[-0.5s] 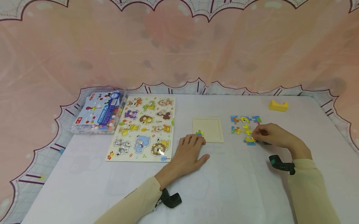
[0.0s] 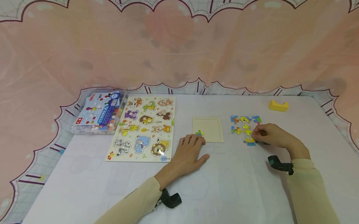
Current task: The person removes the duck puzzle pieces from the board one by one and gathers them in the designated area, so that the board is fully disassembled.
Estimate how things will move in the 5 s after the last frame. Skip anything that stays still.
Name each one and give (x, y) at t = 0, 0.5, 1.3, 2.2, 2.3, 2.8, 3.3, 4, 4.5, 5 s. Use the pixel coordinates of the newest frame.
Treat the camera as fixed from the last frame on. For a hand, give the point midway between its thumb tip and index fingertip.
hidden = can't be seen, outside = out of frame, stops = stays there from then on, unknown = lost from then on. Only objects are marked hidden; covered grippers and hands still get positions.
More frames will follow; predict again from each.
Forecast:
blue and green duck puzzle corner piece: (200, 134) (200, 134) (200, 134) (200, 134) (200, 134) (200, 136) (203, 135) (213, 133) (218, 135) (225, 135)
right hand: (249, 138) (245, 131) (209, 135) (199, 133) (199, 133) (197, 132) (198, 130) (208, 130) (213, 129) (219, 129)

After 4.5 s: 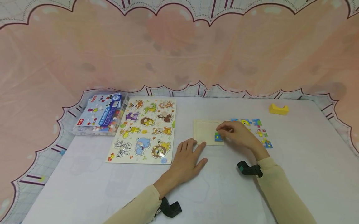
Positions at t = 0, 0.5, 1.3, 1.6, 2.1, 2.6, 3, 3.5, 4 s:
blue and green duck puzzle corner piece: (219, 137) (225, 138) (233, 139) (235, 141) (238, 142) stops
right hand: (214, 132) (220, 132) (228, 134) (230, 135) (232, 135) (233, 137) (233, 138) (234, 135) (235, 134)

